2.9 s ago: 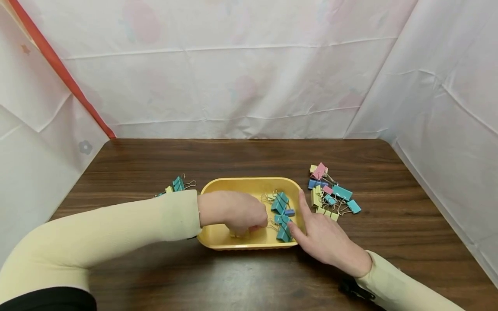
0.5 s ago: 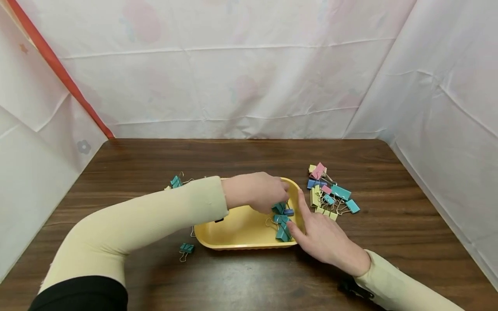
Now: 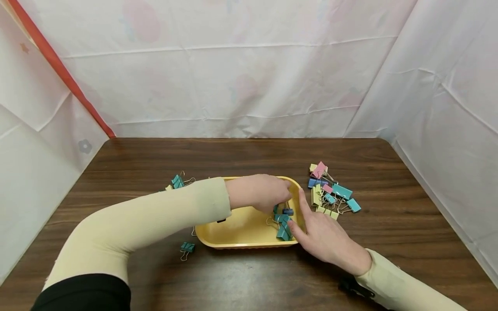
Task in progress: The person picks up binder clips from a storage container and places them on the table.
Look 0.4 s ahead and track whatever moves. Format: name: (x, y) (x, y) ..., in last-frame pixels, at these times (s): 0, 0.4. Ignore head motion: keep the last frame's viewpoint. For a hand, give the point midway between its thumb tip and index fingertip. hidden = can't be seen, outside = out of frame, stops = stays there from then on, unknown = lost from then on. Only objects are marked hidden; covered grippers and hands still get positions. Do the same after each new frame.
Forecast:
large teal binder clip: (276, 209) (252, 197)
left hand: (270, 206) (245, 196)

